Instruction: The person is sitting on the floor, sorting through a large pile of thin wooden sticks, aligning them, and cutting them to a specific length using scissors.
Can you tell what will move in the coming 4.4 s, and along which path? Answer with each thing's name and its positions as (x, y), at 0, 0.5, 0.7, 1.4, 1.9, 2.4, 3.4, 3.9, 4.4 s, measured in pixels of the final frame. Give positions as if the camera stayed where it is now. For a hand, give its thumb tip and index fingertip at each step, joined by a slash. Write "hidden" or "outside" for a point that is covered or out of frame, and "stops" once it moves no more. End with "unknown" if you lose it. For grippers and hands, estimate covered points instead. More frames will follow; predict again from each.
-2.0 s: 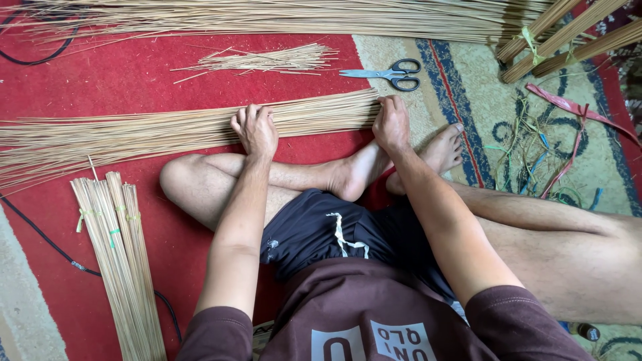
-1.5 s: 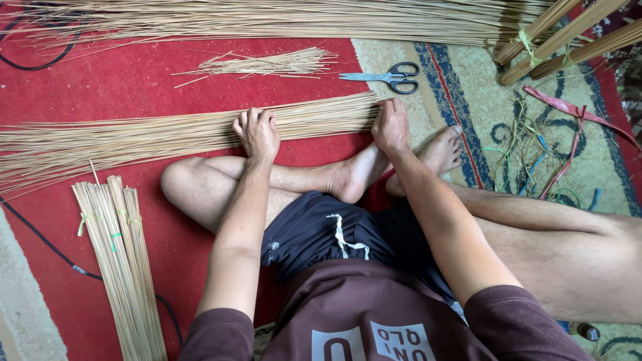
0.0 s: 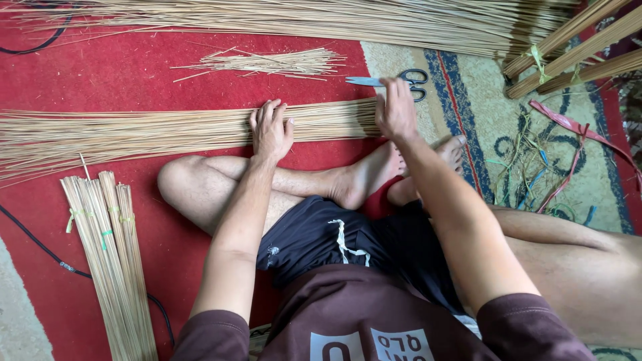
single thin wooden stick: hidden hidden hidden hidden hidden hidden (344, 91) (342, 101) (292, 125)
left hand: (292, 120)/(286, 105) (337, 59)/(338, 52) (349, 37)/(352, 28) (320, 43)/(323, 21) (327, 44)/(324, 24) (330, 33)/(328, 20) (337, 87)/(326, 92) (334, 102)/(336, 102) (370, 114)/(369, 115)

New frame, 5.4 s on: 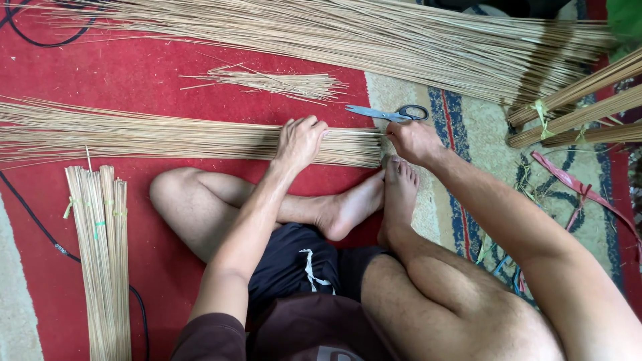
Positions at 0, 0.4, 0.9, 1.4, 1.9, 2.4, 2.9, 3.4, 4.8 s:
left hand: (324, 133)/(323, 132) (318, 140)/(317, 140) (318, 142)/(318, 141) (319, 143)/(318, 141) (319, 144)/(316, 142) (316, 140)/(315, 137) (320, 140)/(317, 137) (318, 138)/(316, 137) (343, 114)/(348, 123)
right hand: (390, 138)/(392, 136) (383, 144)/(386, 142) (382, 156)/(385, 149) (383, 155)/(390, 148) (386, 152)/(386, 146) (386, 145)/(390, 140) (388, 140)/(390, 136) (383, 137)/(382, 135) (422, 99)/(425, 93)

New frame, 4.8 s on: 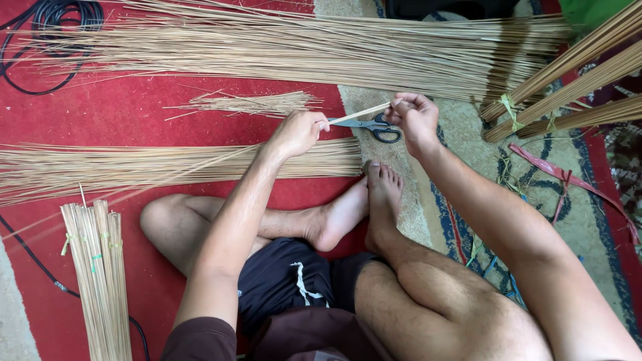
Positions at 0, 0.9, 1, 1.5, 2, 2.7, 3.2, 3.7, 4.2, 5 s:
pair of thin wooden sticks: (236, 153) (237, 130) (259, 129) (279, 133) (322, 139) (340, 144) (369, 168) (381, 172) (376, 167) (368, 195)
left hand: (320, 125)/(326, 133) (316, 136)/(316, 138) (335, 141)/(333, 144) (314, 137)/(312, 140) (300, 136)/(301, 136) (313, 138)/(313, 138) (325, 149)/(328, 147) (282, 124)/(262, 128) (260, 110)/(261, 100) (279, 126)/(283, 113)
right hand: (396, 101)/(398, 94) (359, 150)/(361, 150) (349, 151)/(352, 152) (358, 151)/(361, 152) (376, 146)/(378, 148) (360, 153)/(362, 154) (350, 165)/(350, 167) (354, 161)/(354, 164) (364, 163)/(363, 167) (398, 133)/(403, 120)

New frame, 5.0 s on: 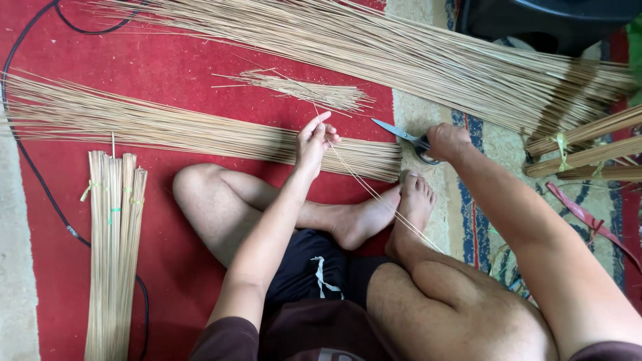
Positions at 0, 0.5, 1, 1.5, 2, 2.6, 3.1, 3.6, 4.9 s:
black-handled scissors: (413, 139) (413, 124) (384, 132) (387, 132) (387, 135) (384, 135) (380, 137) (382, 143) (423, 136)
pair of thin wooden sticks: (393, 211) (398, 216) (399, 219) (399, 219) (398, 218) (397, 217) (399, 222) (403, 228) (408, 178)
left hand: (320, 125)/(326, 113) (330, 129)/(332, 115) (340, 132)/(339, 122) (345, 135)/(350, 126) (346, 137)/(352, 129) (349, 138)/(355, 131) (346, 142)/(352, 134) (344, 147)/(349, 139) (275, 95)/(273, 89)
right hand: (429, 155)/(436, 144) (414, 145)/(434, 136) (384, 147)/(406, 147) (386, 147)/(409, 146) (387, 149)/(411, 149) (386, 150)/(409, 150) (380, 154)/(406, 151) (384, 162)/(407, 156) (379, 155)/(374, 163)

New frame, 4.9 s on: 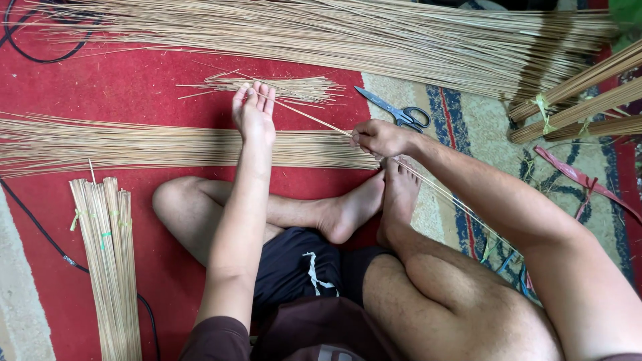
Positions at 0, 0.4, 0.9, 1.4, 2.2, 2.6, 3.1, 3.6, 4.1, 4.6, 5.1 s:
pair of thin wooden sticks: (391, 157) (383, 152) (355, 136) (343, 144) (294, 132) (272, 136) (249, 135) (200, 139) (200, 138) hidden hidden
left hand: (247, 91)/(245, 85) (336, 125)/(340, 113) (298, 116)/(314, 125) (321, 146)/(328, 145) (296, 134)/(296, 135) (316, 143)/(319, 143) (333, 142)/(331, 142) (303, 134)/(303, 134) (296, 133)/(296, 136) (298, 137)/(295, 137) (299, 142)/(296, 133)
right hand: (359, 137)/(355, 147) (348, 133)/(350, 145) (368, 141)/(367, 153) (368, 150)/(371, 161) (376, 141)/(377, 149) (353, 146)/(356, 151) (349, 143)/(354, 147) (381, 127)/(384, 132) (385, 129)/(384, 133) (383, 135)/(382, 143) (384, 141)/(386, 141)

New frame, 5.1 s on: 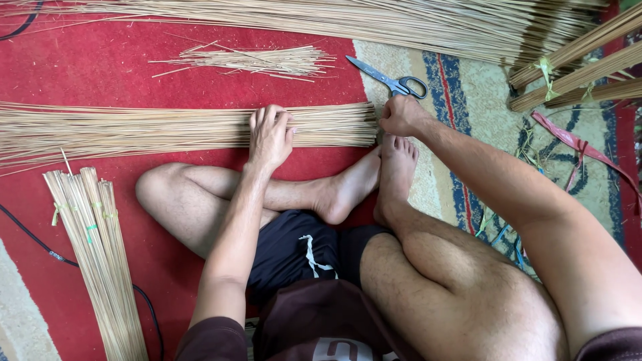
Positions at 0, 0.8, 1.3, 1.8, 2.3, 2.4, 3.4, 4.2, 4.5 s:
long untied bundle of thin sticks: (184, 130) (184, 130) (184, 130) (184, 130) (185, 140) (185, 138) (191, 140) (197, 136) (207, 135)
left hand: (293, 131)/(290, 122) (275, 158)/(260, 106) (284, 152)/(262, 105) (285, 152)/(264, 106) (276, 155)/(270, 115) (275, 148)/(271, 119) (274, 143)/(274, 129) (315, 132)/(318, 116) (320, 124)/(325, 117)
right hand: (382, 125)/(384, 126) (381, 123)/(387, 109) (388, 128)/(392, 112) (388, 126)/(392, 108) (371, 159)/(364, 107) (372, 157)/(364, 109) (376, 144)/(370, 130) (413, 61)/(395, 75) (411, 64)/(368, 84)

